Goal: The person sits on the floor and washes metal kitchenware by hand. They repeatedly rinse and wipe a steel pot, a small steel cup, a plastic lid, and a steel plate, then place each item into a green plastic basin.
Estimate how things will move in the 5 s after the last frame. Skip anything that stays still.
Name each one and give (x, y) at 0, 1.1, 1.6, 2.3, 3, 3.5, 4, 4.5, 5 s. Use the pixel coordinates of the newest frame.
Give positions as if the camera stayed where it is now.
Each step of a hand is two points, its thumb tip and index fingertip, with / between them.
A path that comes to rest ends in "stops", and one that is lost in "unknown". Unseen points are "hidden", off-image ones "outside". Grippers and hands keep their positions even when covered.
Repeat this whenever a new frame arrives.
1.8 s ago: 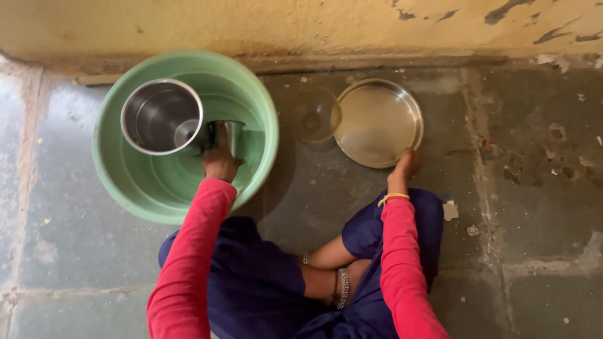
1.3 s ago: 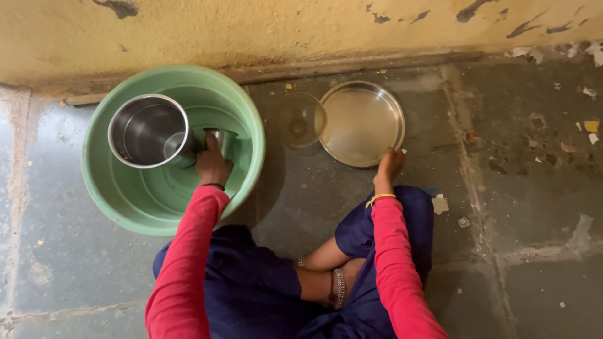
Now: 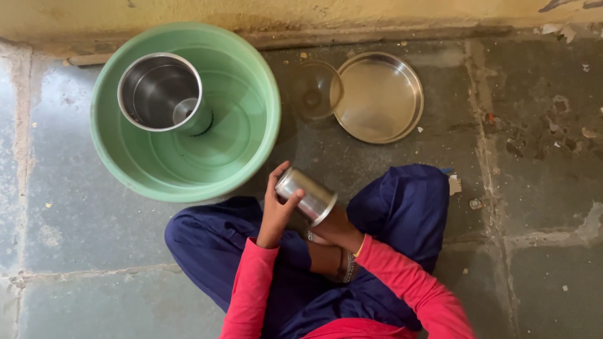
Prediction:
small steel cup: (306, 195) (317, 203) (308, 199) (318, 156) (312, 153) stops
tall steel pot with black base: (164, 94) (164, 94) (164, 94) (164, 94) (169, 99) (275, 164) (318, 210) (308, 203) (308, 192)
left hand: (301, 191)/(287, 164) (320, 208)/(314, 194) (318, 210)/(311, 208) (307, 197)/(304, 181) (308, 205)/(304, 196) (222, 189)/(248, 158) (255, 192)/(290, 177) (247, 188)/(281, 171) (249, 186)/(274, 169)
right hand: (302, 219)/(296, 204) (314, 230)/(314, 187) (313, 224)/(319, 182) (317, 178)/(339, 141) (195, 134)/(191, 135) (299, 204)/(299, 195) (312, 268)/(305, 228) (306, 273)/(297, 231) (310, 257)/(300, 230)

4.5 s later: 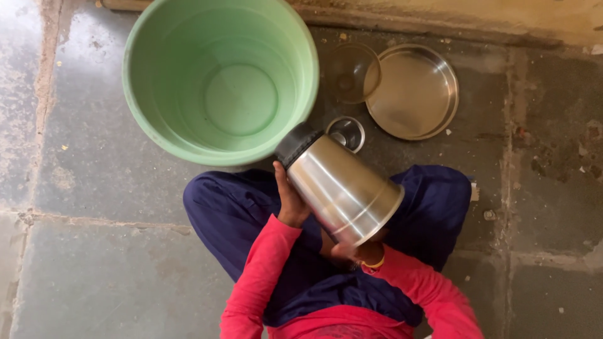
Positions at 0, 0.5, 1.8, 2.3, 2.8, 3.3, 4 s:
tall steel pot with black base: (339, 186) (337, 175) (361, 179) (356, 184) (362, 179) (417, 159) (423, 154)
left hand: (273, 161)/(308, 149) (275, 159)/(302, 146) (350, 210)/(342, 211) (353, 211)/(348, 209) (378, 228)/(378, 213) (398, 193)/(407, 191) (398, 184)/(416, 173)
right hand: (323, 255)/(320, 212) (325, 240)/(320, 212) (366, 230)/(394, 150) (360, 232)/(388, 153) (364, 219)/(396, 167) (390, 190)/(406, 170) (349, 200)/(354, 183)

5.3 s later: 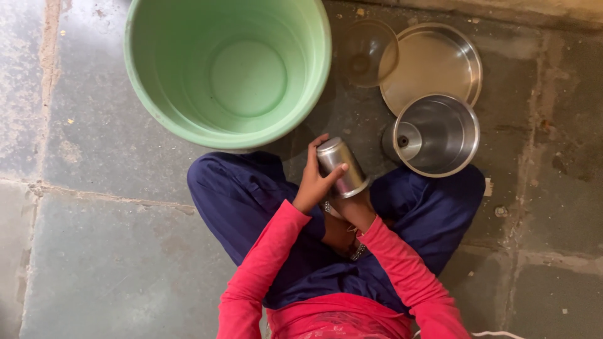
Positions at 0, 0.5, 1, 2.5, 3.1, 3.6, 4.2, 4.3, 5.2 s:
small steel cup: (341, 168) (345, 186) (331, 170) (227, 73) (214, 104) stops
clear plastic dome lid: (365, 54) (365, 54) (365, 54) (365, 54) (365, 54) (378, 81) (349, 136) (348, 140) (347, 202)
left hand: (345, 165)/(326, 135) (322, 151)/(336, 144) (339, 174)/(338, 162) (244, 100)/(239, 87) (239, 86)/(233, 69) (327, 137)/(331, 127) (316, 146)/(341, 135) (315, 144)/(344, 139) (335, 215)/(337, 189)
right hand: (326, 187)/(329, 168) (362, 181)/(352, 170) (328, 191)/(348, 150) (338, 170)/(335, 159) (358, 90)/(362, 62) (344, 109)/(355, 92) (331, 181)/(330, 162) (331, 184)/(329, 168) (363, 205)/(364, 181)

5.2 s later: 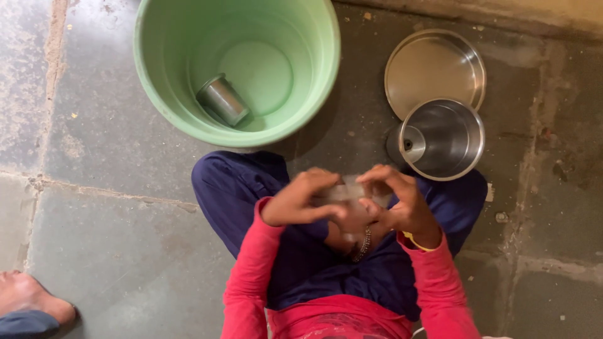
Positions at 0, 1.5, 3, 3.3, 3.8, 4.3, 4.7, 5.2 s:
clear plastic dome lid: (351, 200) (260, 86) hidden (253, 83) stops
round steel plate: (434, 75) (434, 75) (275, 102) (339, 162) (328, 189) (319, 216) (329, 182) (321, 177)
left hand: (338, 213)/(340, 187) (270, 106)/(277, 95) (241, 181)/(261, 156) (281, 221)/(302, 191) (285, 253)/(284, 217) (261, 251)/(240, 216) (267, 232)/(276, 234) (254, 224)/(271, 201)
right hand: (365, 204)/(367, 180) (355, 127)/(380, 105) (316, 204)/(327, 141) (287, 219)/(292, 154) (297, 239)/(293, 182) (371, 266)/(359, 268) (312, 207)/(325, 157) (310, 194)/(340, 136)

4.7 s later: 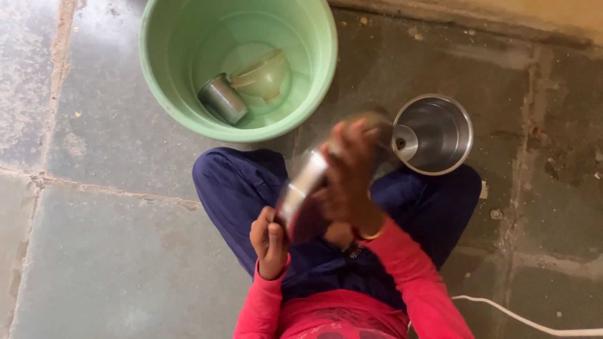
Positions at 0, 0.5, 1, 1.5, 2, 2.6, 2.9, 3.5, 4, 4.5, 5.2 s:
tall steel pot with black base: (431, 136) (431, 136) (431, 136) (431, 136) (431, 136) (417, 145) (393, 170) (371, 170) (367, 163) (380, 147) (367, 166)
round steel plate: (332, 174) (324, 170) (238, 58) (278, 51) (298, 47) (301, 57) stops
left hand: (272, 224)/(280, 228) (259, 216)/(276, 195) (217, 118)/(208, 101) (275, 69)/(274, 65) (316, 85)/(301, 53) (340, 136)/(368, 137) (325, 133)/(351, 131) (314, 130)/(344, 129) (310, 131)/(339, 128) (304, 135)/(347, 131) (359, 173)/(350, 176)
right hand: (316, 195)/(328, 148) (313, 187)/(342, 131) (325, 191)/(325, 168) (333, 190)/(330, 171) (386, 175)/(403, 148) (414, 185)/(415, 182) (361, 248)/(367, 209) (331, 228)/(342, 194) (335, 226)/(340, 186) (381, 204)/(379, 192) (395, 179)/(409, 147)

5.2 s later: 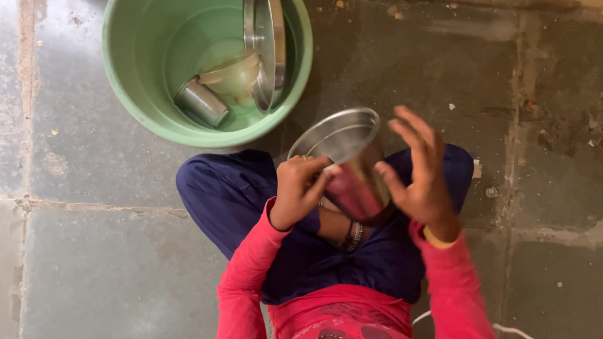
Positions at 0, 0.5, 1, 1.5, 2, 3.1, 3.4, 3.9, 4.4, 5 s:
small steel cup: (202, 103) (202, 103) (202, 103) (202, 103) (202, 103) (207, 109) (193, 92) (325, 201) (348, 158) (351, 154)
tall steel pot with black base: (342, 163) (342, 152) (334, 153) (318, 161) (122, 42) (180, 9) stops
left hand: (338, 169)/(330, 172) (345, 182)/(339, 171) (334, 169)/(332, 173) (346, 198)/(341, 194) (188, 77)/(185, 73) (189, 95)/(185, 90) (173, 76)/(172, 69) (325, 168)/(331, 171) (343, 156)/(342, 148) (304, 142)/(330, 135)
right hand: (375, 173)/(386, 139) (346, 199)/(382, 128) (336, 202)/(369, 128) (332, 212)/(345, 148) (346, 169)/(356, 137) (342, 173)/(344, 146) (343, 172)/(345, 144) (362, 198)/(351, 170) (336, 189)/(342, 170) (335, 187)/(338, 165)

